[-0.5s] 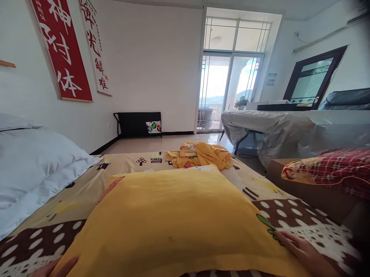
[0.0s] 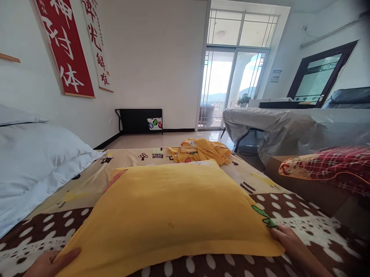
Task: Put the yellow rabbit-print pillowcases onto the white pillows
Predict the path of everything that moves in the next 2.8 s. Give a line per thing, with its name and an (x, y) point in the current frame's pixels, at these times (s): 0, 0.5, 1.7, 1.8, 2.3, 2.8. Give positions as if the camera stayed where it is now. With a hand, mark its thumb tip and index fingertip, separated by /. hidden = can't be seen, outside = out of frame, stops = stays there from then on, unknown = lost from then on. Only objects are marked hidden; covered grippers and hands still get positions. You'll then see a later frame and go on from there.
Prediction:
pillow in yellow rabbit-print pillowcase: hidden (168, 208) (171, 200) (171, 200) (169, 204) (170, 209)

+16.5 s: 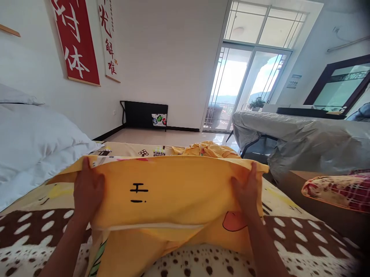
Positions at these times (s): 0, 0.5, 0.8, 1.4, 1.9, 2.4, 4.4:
empty yellow rabbit-print pillowcase: (171, 204) (172, 215) (176, 211) (175, 202) (180, 203) (182, 204) (185, 199)
left hand: (102, 174)/(87, 160) (125, 187)/(122, 173) (132, 178)/(125, 162) (139, 179)/(137, 173) (125, 194)/(120, 199) (136, 198)/(136, 194) (140, 201)/(143, 193)
right hand: (229, 178)/(244, 165) (222, 189)/(229, 181) (225, 179)/(235, 170) (214, 185)/(217, 176) (241, 216)/(250, 222) (250, 222)/(243, 216) (281, 210)/(285, 213)

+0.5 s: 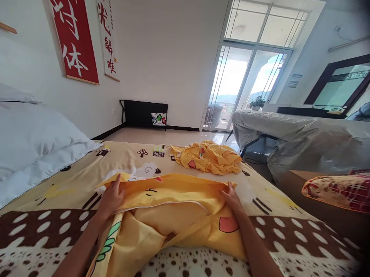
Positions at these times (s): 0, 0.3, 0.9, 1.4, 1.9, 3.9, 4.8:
empty yellow rabbit-print pillowcase: (171, 215) (175, 212) (174, 201) (178, 203) (180, 204) (184, 199) (186, 203)
left hand: (123, 186)/(120, 173) (129, 178)/(122, 162) (137, 179)/(136, 173) (123, 194)/(117, 199) (134, 198)/(134, 194) (137, 201)/(141, 193) (125, 190)/(120, 196)
right hand: (221, 189)/(228, 181) (224, 179)/(234, 170) (213, 184)/(216, 176) (239, 216)/(249, 222) (249, 223)/(242, 216) (280, 210)/(284, 213) (279, 214)/(282, 212)

